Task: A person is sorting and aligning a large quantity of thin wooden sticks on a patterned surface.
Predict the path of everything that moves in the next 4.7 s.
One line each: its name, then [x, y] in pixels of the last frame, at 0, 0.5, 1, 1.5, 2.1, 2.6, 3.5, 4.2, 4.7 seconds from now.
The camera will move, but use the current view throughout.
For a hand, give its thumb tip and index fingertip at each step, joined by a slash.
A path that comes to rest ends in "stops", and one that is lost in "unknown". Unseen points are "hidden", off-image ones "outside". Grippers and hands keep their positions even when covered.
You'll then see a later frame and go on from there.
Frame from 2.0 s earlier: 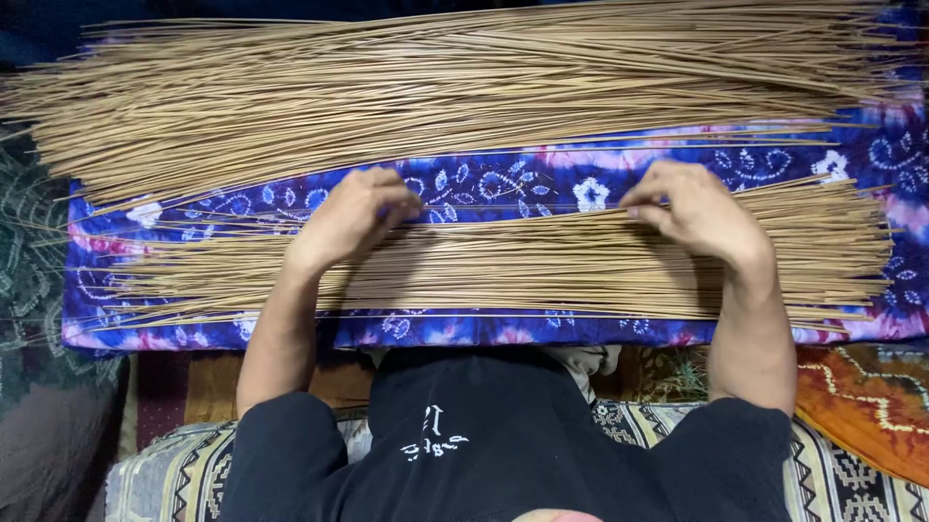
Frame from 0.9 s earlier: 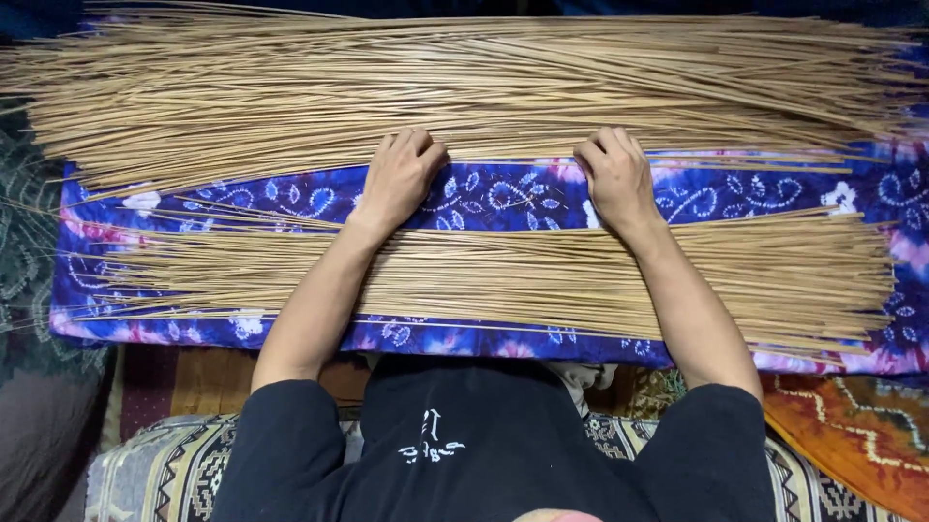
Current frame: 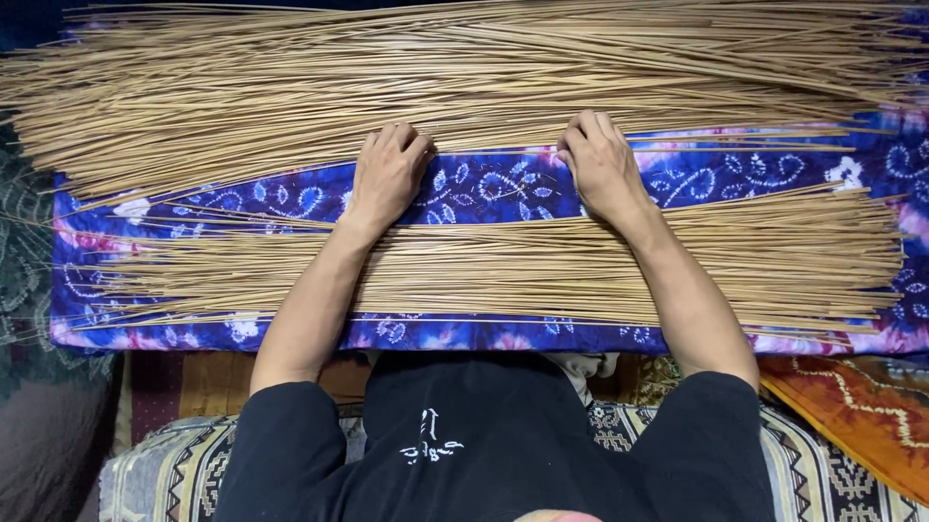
thin wooden stick: [501, 148] [500, 147] [499, 140] [487, 105] [464, 113] [490, 103] [502, 239] hidden hidden
left hand: [429, 156]/[426, 153] [429, 158]/[425, 155] [414, 143]/[427, 132] [367, 110]/[389, 98] [374, 104]/[391, 96] [365, 106]/[375, 90] [390, 252]/[406, 256] [432, 164]/[430, 155] [430, 151]/[427, 152]
right hand: [557, 153]/[566, 153] [556, 159]/[566, 160] [589, 132]/[564, 124] [609, 132]/[577, 108] [604, 136]/[573, 111] [616, 121]/[583, 104] [627, 249]/[608, 243] [574, 155]/[572, 147] [574, 146]/[573, 145]

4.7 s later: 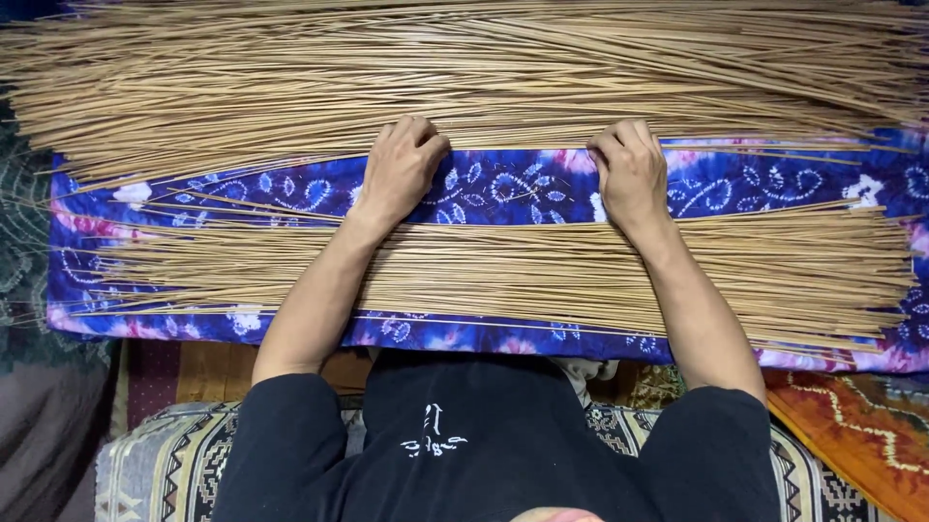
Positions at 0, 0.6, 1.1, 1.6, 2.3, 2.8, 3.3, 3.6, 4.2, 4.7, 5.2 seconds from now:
thin wooden stick: [508, 145] [518, 141] [530, 116] [505, 123] [515, 263] hidden hidden hidden hidden hidden hidden
thin wooden stick: hidden hidden hidden hidden hidden [512, 153] [510, 155] [524, 140] [512, 151] [511, 252] [517, 260]
left hand: [444, 148]/[441, 150] [446, 149]/[443, 145] [404, 113]/[435, 103] [392, 129]/[421, 118] [426, 264]/[429, 265] [438, 162]/[424, 162] [432, 163]/[425, 158] [427, 157]/[425, 152] [379, 145]/[413, 142] [398, 266]/[405, 252] [412, 269]/[403, 255]
right hand: [592, 150]/[591, 150] [616, 136]/[609, 137] [660, 125]/[639, 117] [658, 132]/[638, 127] [623, 273]/[620, 266] [612, 157]/[610, 157] [620, 154]/[611, 158] [670, 144]/[637, 123] [676, 163]/[651, 153] [646, 263]/[639, 254] [628, 263]/[631, 253]

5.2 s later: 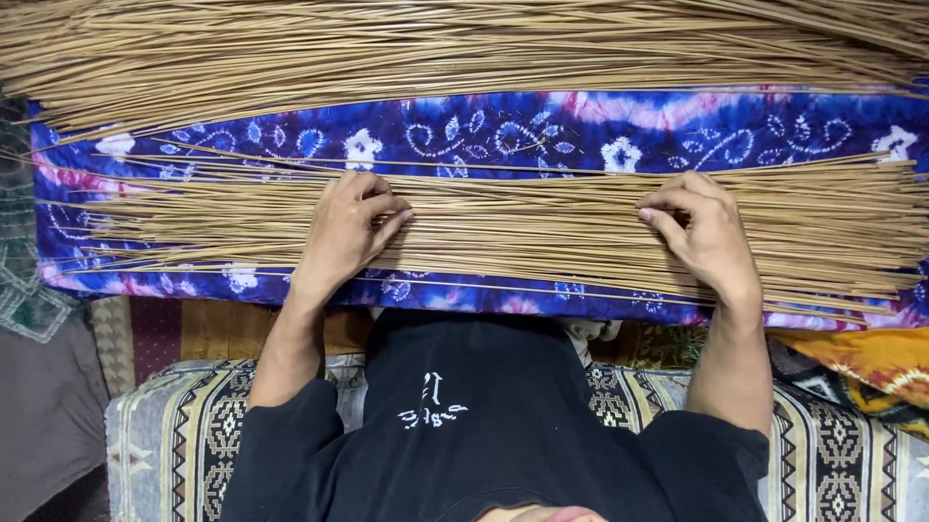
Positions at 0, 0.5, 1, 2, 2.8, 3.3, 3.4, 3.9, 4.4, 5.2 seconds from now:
thin wooden stick: hidden [518, 87] [517, 82] [494, 46] [520, 198] hidden hidden hidden hidden hidden
thin wooden stick: hidden hidden hidden hidden hidden hidden hidden [516, 84] [518, 73] [528, 27]
left hand: [411, 221]/[401, 205] [445, 97]/[435, 89] [444, 90]/[435, 84] [394, 40]/[415, 29] [401, 201]/[407, 202] [423, 141]/[424, 130] [430, 119]/[429, 111] [430, 89]/[427, 89] [409, 70]/[424, 60] [362, 18]/[358, 4]
right hand: [642, 214]/[645, 204] [601, 90]/[607, 81] [605, 84]/[615, 80] [664, 88]/[633, 45] [649, 208]/[637, 206] [628, 135]/[630, 131] [619, 107]/[622, 102] [601, 85]/[606, 81] [604, 72]/[609, 73] [646, 42]/[650, 31]

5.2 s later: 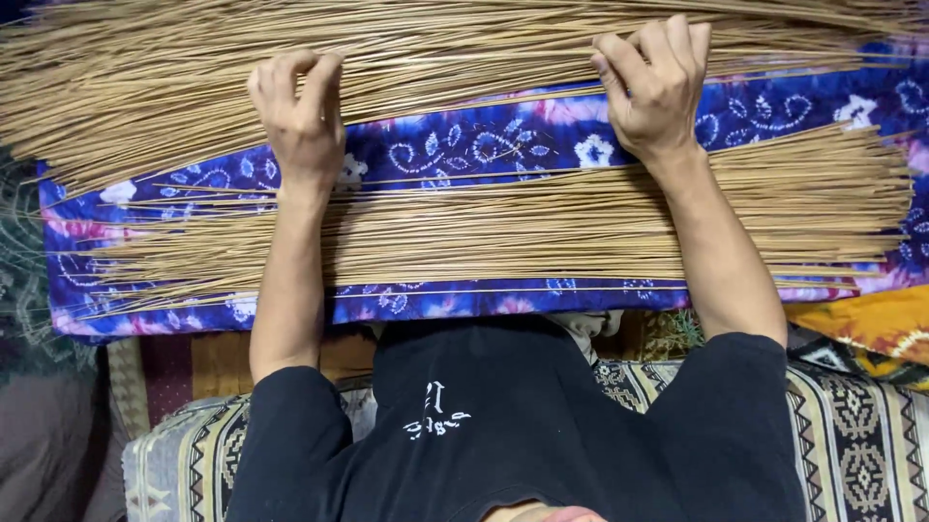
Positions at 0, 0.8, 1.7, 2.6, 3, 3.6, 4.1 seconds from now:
thin wooden stick: [486, 52] [443, 82] [438, 17] [457, 138] [494, 185] hidden hidden
left hand: [337, 61]/[331, 49] [186, 144]/[193, 138] [471, 153]/[488, 135] [320, 143]/[310, 131] [449, 201]/[456, 190] [428, 149]/[428, 131] [414, 121]/[416, 122]
right hand: [593, 54]/[597, 43] [679, 37]/[740, 14] [471, 177]/[467, 156] [667, 141]/[654, 127] [537, 195]/[539, 182] [549, 131]/[551, 121] [553, 103]/[554, 102]

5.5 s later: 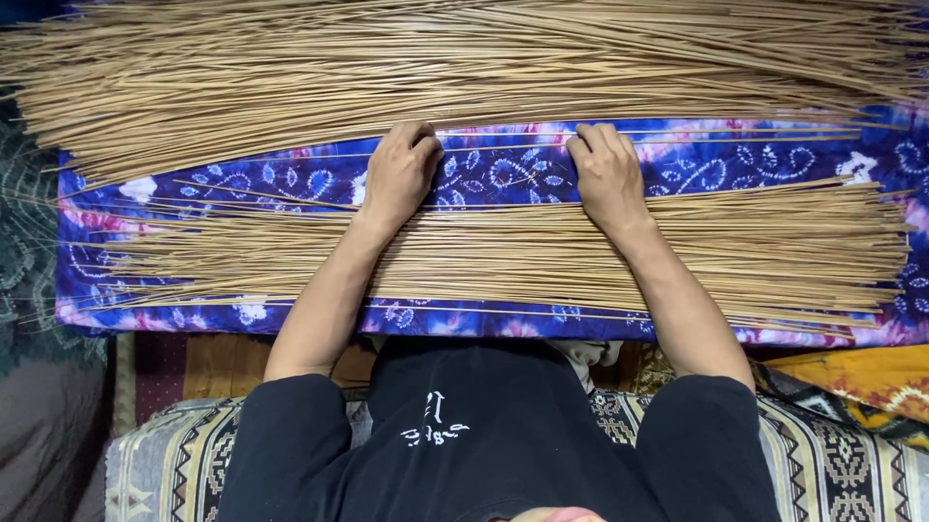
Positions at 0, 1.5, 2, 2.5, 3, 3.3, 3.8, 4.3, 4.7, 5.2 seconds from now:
thin wooden stick: [508, 133] [516, 139] [506, 225] hidden hidden hidden hidden hidden hidden hidden
thin wooden stick: hidden hidden hidden [514, 134] [509, 128] [514, 118] [510, 106] [514, 199] hidden hidden
left hand: [440, 151]/[437, 150] [400, 145]/[416, 135] [404, 237]/[407, 232] [447, 147]/[448, 138] [439, 137]/[440, 135] [429, 127]/[426, 120] [397, 113]/[424, 105] [414, 205]/[419, 203] [433, 251]/[426, 242] [455, 330]/[448, 324]
right hand: [576, 148]/[570, 148] [631, 156]/[609, 140] [584, 239]/[580, 230] [586, 139]/[587, 131] [598, 128]/[600, 131] [638, 105]/[633, 108] [637, 109]/[618, 103] [615, 205]/[608, 199] [603, 246]/[605, 237] [533, 336]/[542, 326]

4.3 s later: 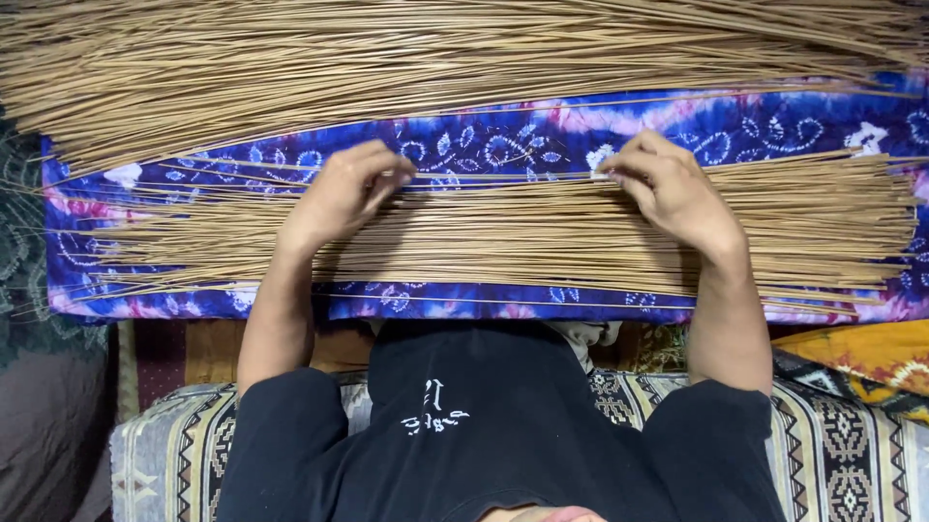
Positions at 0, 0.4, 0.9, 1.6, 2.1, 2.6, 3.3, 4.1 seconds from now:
thin wooden stick: [501, 302] [501, 302] [495, 310] [497, 279] hidden hidden hidden hidden
thin wooden stick: hidden hidden hidden hidden hidden [505, 99] [508, 87] [509, 69]
left hand: [404, 183]/[409, 180] [426, 231]/[418, 221] [451, 312]/[443, 305] [443, 273]/[441, 270] [430, 212]/[428, 200] [447, 127]/[449, 112] [429, 87]/[427, 81] [419, 77]/[437, 56]
right hand: [614, 179]/[606, 173] [602, 223]/[603, 213] [530, 316]/[539, 306] [552, 277]/[553, 273] [542, 190]/[548, 183] [560, 110]/[562, 107] [588, 89]/[573, 81] [600, 81]/[577, 73]

